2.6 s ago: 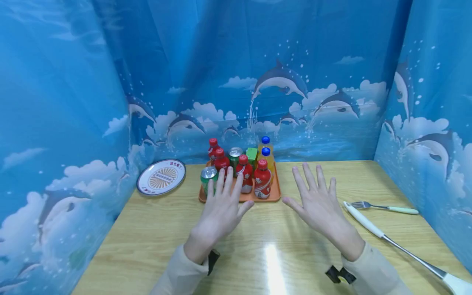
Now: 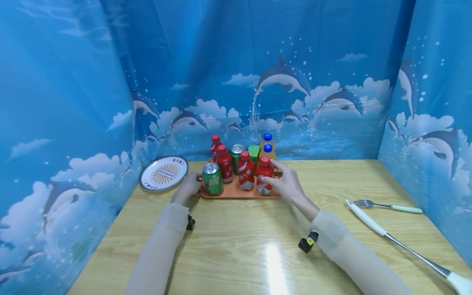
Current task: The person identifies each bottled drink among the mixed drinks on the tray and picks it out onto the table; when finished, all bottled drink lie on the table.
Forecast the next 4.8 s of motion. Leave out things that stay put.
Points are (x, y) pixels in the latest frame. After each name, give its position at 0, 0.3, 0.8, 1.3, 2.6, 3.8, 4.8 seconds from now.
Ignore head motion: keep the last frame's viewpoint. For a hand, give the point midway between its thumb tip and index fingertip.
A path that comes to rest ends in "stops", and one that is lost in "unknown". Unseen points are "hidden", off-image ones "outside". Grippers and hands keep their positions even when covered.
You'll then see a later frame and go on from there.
red bottle with red cap: (265, 176) (269, 173) (276, 168) (283, 161) (294, 146) (290, 149) (288, 145)
right hand: (264, 168) (269, 165) (278, 160) (287, 152) (299, 138) (293, 142) (297, 136)

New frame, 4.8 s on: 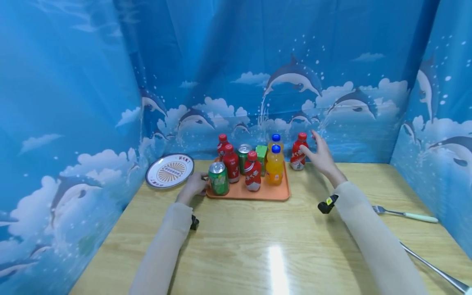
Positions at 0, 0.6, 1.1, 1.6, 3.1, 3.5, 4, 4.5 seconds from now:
orange soda bottle with blue cap: (274, 166) (274, 166) (274, 166) (274, 166) (276, 163) (280, 162) (286, 162) (295, 162)
right hand: (306, 137) (290, 140) (276, 153) (274, 156) (277, 151) (282, 151) (289, 152) (297, 152)

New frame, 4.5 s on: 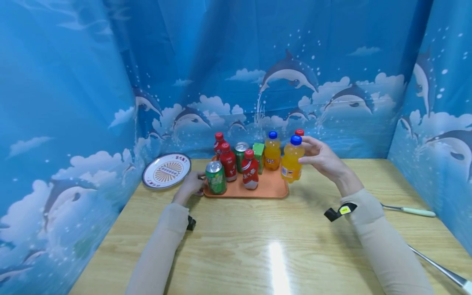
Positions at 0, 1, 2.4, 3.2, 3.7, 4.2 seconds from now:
orange soda bottle with blue cap: (292, 160) (312, 152) (318, 149) stops
right hand: (294, 149) (316, 141) (322, 138) (323, 137) (321, 131) (286, 135)

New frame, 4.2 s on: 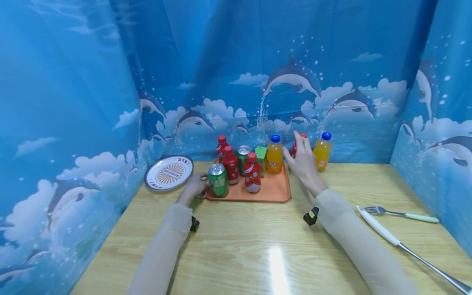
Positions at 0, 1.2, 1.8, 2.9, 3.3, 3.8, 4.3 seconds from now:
orange soda bottle with blue cap: (274, 156) (275, 155) (274, 152) (278, 146) (283, 145) (293, 145) (300, 149)
right hand: (289, 139) (275, 145) (274, 141) (281, 135) (288, 132) (298, 130) (305, 134)

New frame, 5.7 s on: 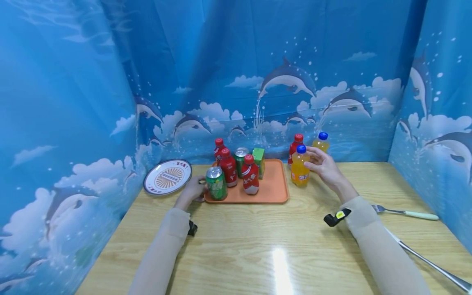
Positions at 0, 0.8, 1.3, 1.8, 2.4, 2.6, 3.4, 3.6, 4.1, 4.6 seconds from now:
right hand: (303, 154) (307, 152) (298, 141) (266, 152) (252, 165) (250, 168) (248, 169) (247, 170) (249, 164) (254, 159)

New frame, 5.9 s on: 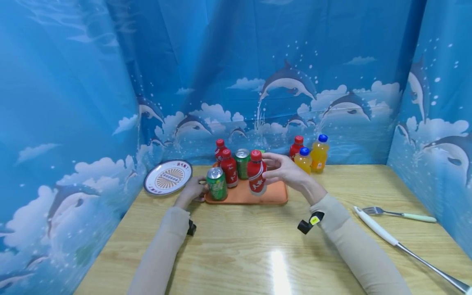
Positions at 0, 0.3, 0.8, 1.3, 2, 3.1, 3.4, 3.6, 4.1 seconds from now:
red bottle with red cap: (257, 173) (260, 173) (271, 172) (294, 171) (323, 168) stops
right hand: (258, 165) (261, 166) (273, 164) (297, 163) (327, 159) (325, 160) (325, 160) (326, 160) (335, 145)

